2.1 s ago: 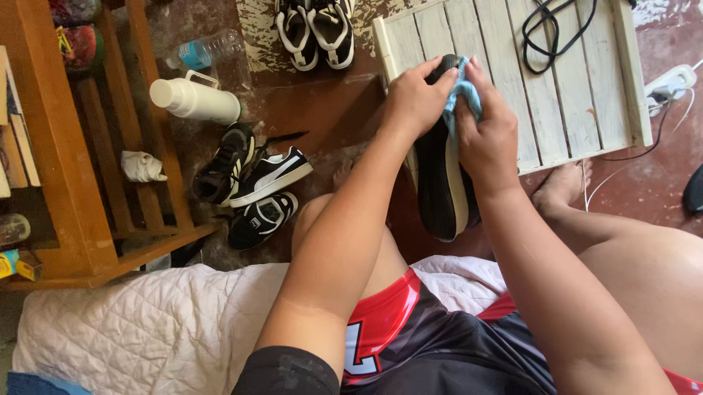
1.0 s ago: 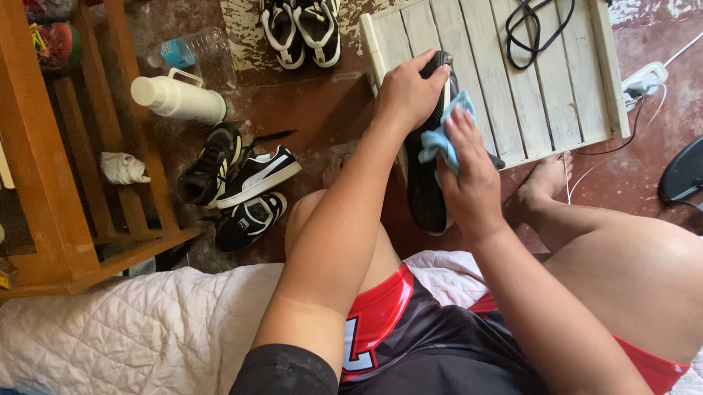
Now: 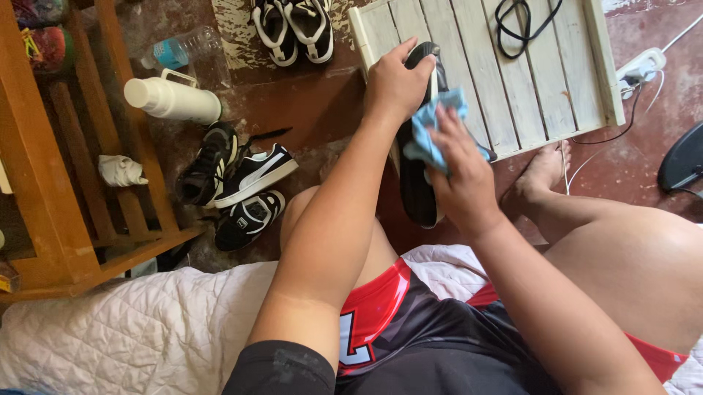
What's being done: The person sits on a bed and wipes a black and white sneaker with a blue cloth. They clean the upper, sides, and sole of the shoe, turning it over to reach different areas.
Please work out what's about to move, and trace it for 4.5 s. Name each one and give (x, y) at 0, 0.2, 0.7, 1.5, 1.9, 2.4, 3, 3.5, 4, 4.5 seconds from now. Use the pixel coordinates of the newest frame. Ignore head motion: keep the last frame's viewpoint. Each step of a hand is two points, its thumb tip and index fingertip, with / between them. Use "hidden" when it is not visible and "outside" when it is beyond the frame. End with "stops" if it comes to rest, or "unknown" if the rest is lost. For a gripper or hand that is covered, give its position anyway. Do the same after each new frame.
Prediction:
light blue cloth: (437, 129) (439, 168) (434, 125) (433, 81) (425, 119) (430, 179) (485, 134) (430, 65) (434, 90) (436, 128)
left hand: (433, 56)/(414, 37) (437, 56)/(414, 37) (435, 57)/(413, 42) (424, 54)/(407, 43) (426, 57)/(408, 41) (429, 59)/(412, 44) (428, 57)/(411, 45) (414, 62)/(409, 38) stops
right hand: (436, 164)/(429, 128) (437, 197)/(431, 165) (431, 152)/(434, 114) (430, 92)/(437, 52) (429, 150)/(412, 127) (425, 201)/(418, 179) (481, 141)/(491, 115) (436, 86)/(441, 49) (436, 121)/(438, 87) (433, 157)/(429, 130)

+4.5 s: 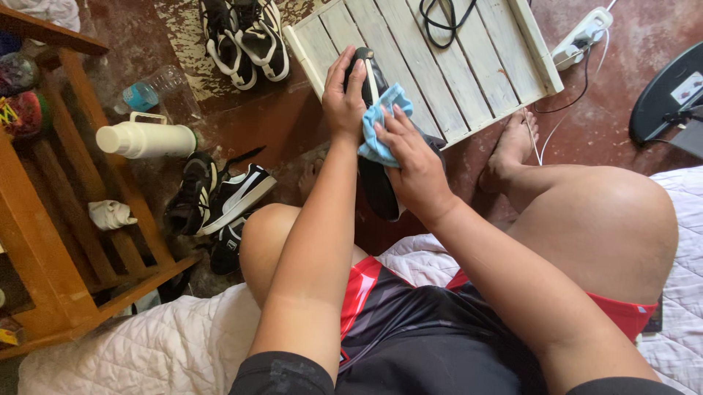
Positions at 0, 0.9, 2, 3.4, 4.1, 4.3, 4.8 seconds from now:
light blue cloth: (383, 125) (417, 190) (368, 40) (378, 76) (378, 84) (387, 128) (394, 168)
right hand: (387, 153)/(375, 128) (421, 209)/(419, 182) (370, 50)/(371, 27) (388, 89)/(381, 54) (389, 110)/(389, 73) (399, 162)/(386, 125) (404, 201)/(394, 154)

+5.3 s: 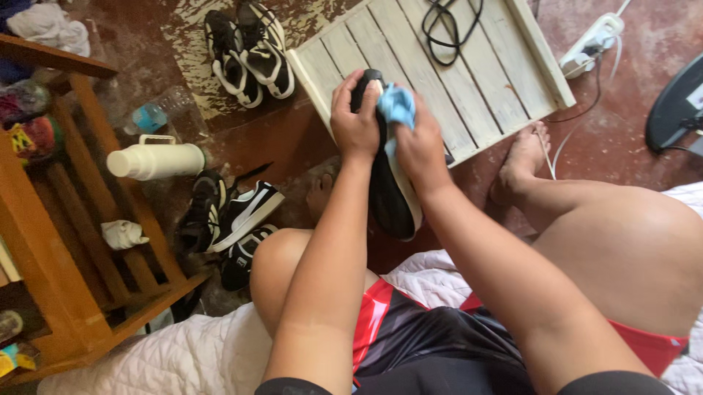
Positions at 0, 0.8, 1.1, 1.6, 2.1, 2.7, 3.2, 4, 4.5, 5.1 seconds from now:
black sneaker with three white stripes: (390, 157) (393, 158) (397, 155) (393, 155) (393, 173) (430, 222) (425, 232) (420, 237) (419, 245) (441, 235)
light blue cloth: (397, 106) (389, 114) (405, 170) (428, 235) (430, 233) (439, 222) (438, 217) (414, 166) (424, 152) (401, 253)
left hand: (371, 85)/(360, 73) (374, 89)/(361, 72) (374, 84)/(363, 71) (365, 83)/(343, 75) (363, 94)/(326, 92) (400, 251)/(365, 239) (410, 259)/(381, 237) (410, 284)/(385, 237) (408, 294)/(383, 242) (405, 287)/(372, 217)
right hand: (399, 118)/(399, 90) (402, 134)/(393, 99) (419, 197)/(400, 162) (449, 260)/(427, 222) (441, 241)/(426, 212) (443, 228)/(438, 200) (441, 254)/(439, 205) (419, 196)/(408, 177) (434, 169)/(430, 154) (396, 305)/(388, 273)

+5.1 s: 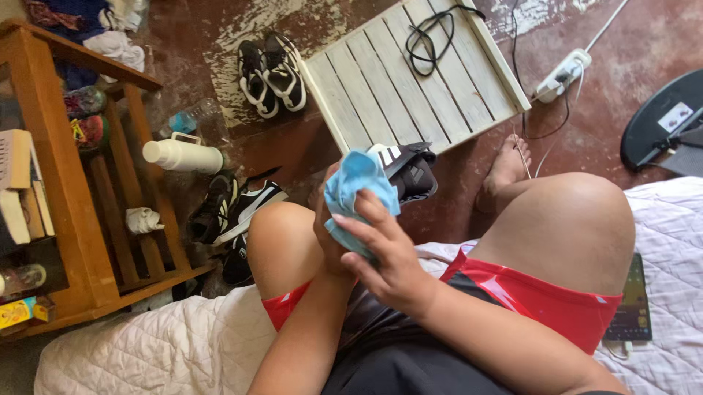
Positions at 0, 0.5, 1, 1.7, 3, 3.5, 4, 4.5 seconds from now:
black sneaker with three white stripes: (390, 184) (379, 188) (393, 191) (388, 183) (394, 204) (391, 207) (386, 198) (384, 202)
light blue cloth: (359, 197) (364, 151) (408, 148) (363, 170) (385, 146) (409, 152) (343, 218) (362, 186)
left hand: (358, 220)/(340, 171) (362, 218)/(341, 168) (380, 226)/(377, 185) (359, 226)/(346, 198) (376, 238)/(359, 199) (370, 246)/(357, 206) (367, 254)/(359, 236) (371, 253)/(349, 209)
right hand: (355, 243)/(346, 210) (374, 177)/(367, 158) (410, 155)/(411, 149) (355, 226)/(346, 202) (393, 156)/(385, 144) (412, 134)/(404, 126) (346, 276)/(329, 266) (364, 197)/(357, 180)

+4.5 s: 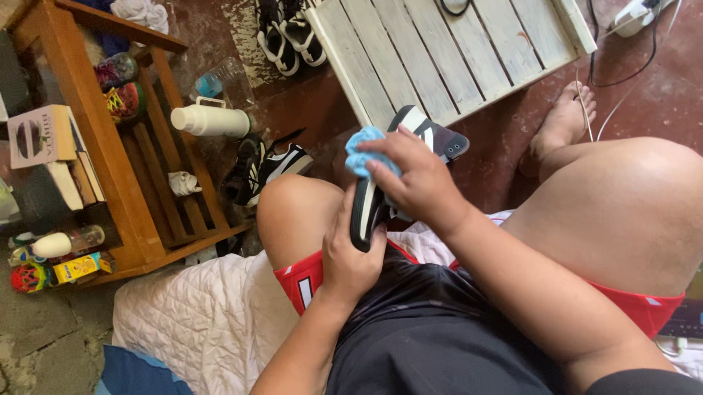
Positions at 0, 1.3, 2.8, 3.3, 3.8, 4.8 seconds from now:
black sneaker with three white stripes: (395, 170) (423, 164) (452, 129) (454, 129) (457, 129) (451, 138)
light blue cloth: (369, 154) (438, 86) (442, 74) (435, 51) (435, 45) (436, 75)
left hand: (381, 225)/(356, 178) (417, 248)/(387, 167) (433, 73)/(423, 86) (442, 88)/(434, 95) (442, 87)/(410, 51) (442, 98)/(432, 57)
right hand: (371, 165)/(364, 146) (433, 88)/(441, 70) (428, 121)/(427, 87) (441, 66)/(437, 50) (432, 69)/(432, 51) (441, 106)/(431, 78)

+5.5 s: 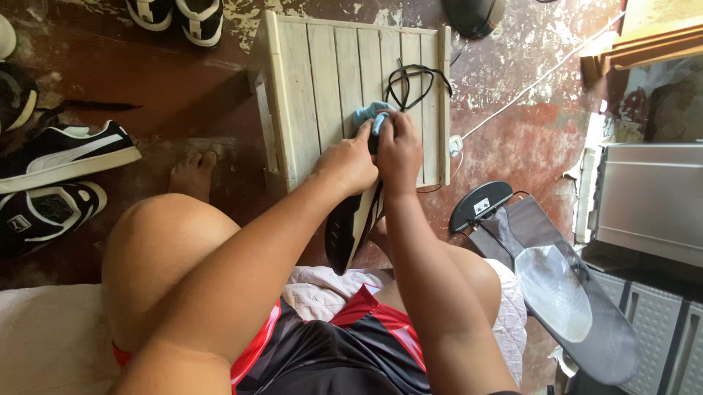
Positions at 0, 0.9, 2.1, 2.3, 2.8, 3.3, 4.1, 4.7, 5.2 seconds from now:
black sneaker with three white stripes: (358, 197) (368, 194) (370, 191) (383, 187) (474, 175) (452, 152) (450, 141) (461, 159) (456, 158)
light blue cloth: (373, 117) (385, 166) (377, 102) (406, 109) (511, 125) (487, 101) (479, 98) (456, 84) (507, 138)
left hand: (370, 160)/(365, 117) (374, 157)/(373, 109) (385, 159)/(351, 130) (397, 173)/(378, 124) (450, 217)/(477, 131) (446, 188)/(465, 97) (436, 179)/(465, 86) (445, 200)/(478, 112) (445, 194)/(477, 105)
right hand: (388, 117)/(384, 111) (366, 203)/(371, 178) (391, 105)/(392, 105) (419, 111)/(419, 104) (516, 127)/(517, 112) (489, 109)/(499, 97) (472, 143)/(483, 103) (484, 79)/(470, 84) (466, 177)/(483, 166)

